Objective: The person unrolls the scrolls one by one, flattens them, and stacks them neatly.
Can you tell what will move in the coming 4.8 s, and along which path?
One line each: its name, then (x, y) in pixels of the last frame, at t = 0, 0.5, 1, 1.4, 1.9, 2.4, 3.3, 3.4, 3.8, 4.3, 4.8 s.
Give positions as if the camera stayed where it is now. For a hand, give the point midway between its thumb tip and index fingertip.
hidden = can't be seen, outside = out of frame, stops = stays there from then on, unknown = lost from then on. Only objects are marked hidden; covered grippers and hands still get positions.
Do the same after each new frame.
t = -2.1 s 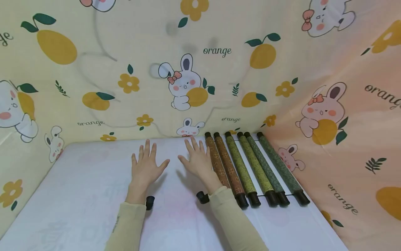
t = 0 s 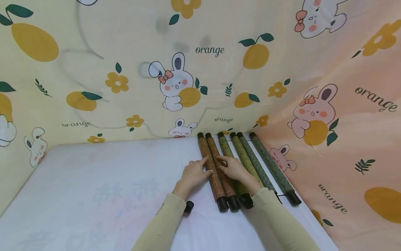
brown patterned scroll: (216, 169) (215, 170) (216, 170) (208, 173) (187, 173) (169, 166) (158, 177) (158, 178) (159, 183) stops
left hand: (214, 163) (215, 164) (214, 163) (206, 165) (186, 167) (168, 162) (157, 169) (157, 171) (157, 174) stops
right hand: (221, 161) (220, 161) (219, 163) (213, 164) (195, 164) (179, 159) (167, 167) (167, 168) (169, 173) (172, 174) (173, 174)

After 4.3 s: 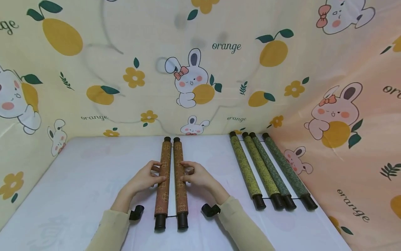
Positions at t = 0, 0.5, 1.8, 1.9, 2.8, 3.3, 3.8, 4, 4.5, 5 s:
left hand: (168, 171) (168, 170) (157, 176) (155, 176) (144, 180) (137, 181) (130, 184) (127, 185) (123, 185) (121, 186)
right hand: (184, 170) (184, 170) (198, 175) (201, 175) (214, 174) (217, 175) (220, 177) (222, 178) (229, 174) (231, 178)

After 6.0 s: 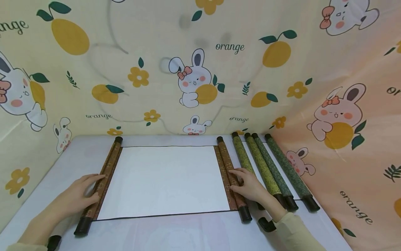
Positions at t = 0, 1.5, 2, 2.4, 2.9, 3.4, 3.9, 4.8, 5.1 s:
brown patterned scroll: (167, 180) (164, 171) stops
left hand: (106, 185) (102, 178) (104, 177) (103, 179) (122, 167) (180, 150) (223, 147) (250, 160) (252, 162)
right hand: (233, 178) (229, 169) (227, 169) (228, 171) (233, 166) (249, 158) (266, 158) (267, 165) (265, 166)

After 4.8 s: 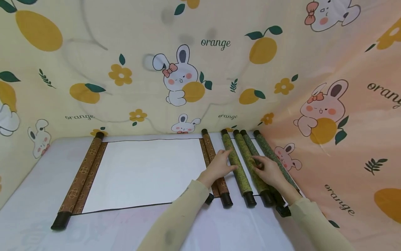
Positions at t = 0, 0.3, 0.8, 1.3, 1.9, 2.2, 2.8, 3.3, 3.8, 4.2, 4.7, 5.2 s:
yellow-green patterned scroll: (245, 165) (245, 166) (241, 166) (241, 166) (242, 163) (241, 159) (218, 147) (182, 158) (164, 174) (163, 175) (166, 174) (167, 178)
left hand: (239, 157) (241, 159) (242, 162) (244, 163) (245, 161) (242, 158) (217, 151) (180, 161) (162, 167) (161, 169) (159, 166) (164, 169)
right hand: (256, 162) (253, 163) (249, 164) (249, 164) (250, 162) (248, 159) (227, 152) (192, 163) (173, 178) (173, 179) (182, 175) (180, 175)

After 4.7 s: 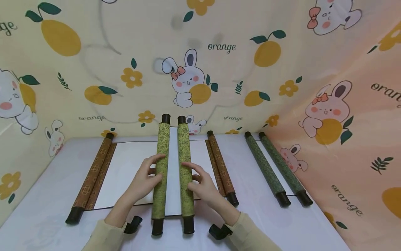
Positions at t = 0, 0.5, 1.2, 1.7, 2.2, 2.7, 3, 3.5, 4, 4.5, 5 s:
left hand: (167, 164) (172, 167) (164, 164) (167, 165) (161, 164) (157, 162) (160, 163) (154, 161) (148, 161) (150, 160) (144, 161)
right hand: (189, 173) (187, 174) (195, 170) (195, 169) (199, 166) (205, 163) (202, 163) (206, 162) (210, 161) (211, 159) (214, 159)

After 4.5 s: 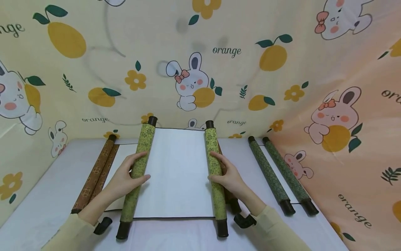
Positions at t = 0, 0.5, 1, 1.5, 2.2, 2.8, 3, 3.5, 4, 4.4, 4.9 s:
left hand: (151, 164) (146, 164) (142, 167) (143, 166) (134, 165) (128, 163) (125, 164) (123, 164) (121, 164) (116, 163) (113, 165)
right hand: (214, 163) (216, 164) (220, 165) (218, 165) (225, 166) (224, 165) (226, 164) (234, 164) (232, 162) (237, 161) (239, 162)

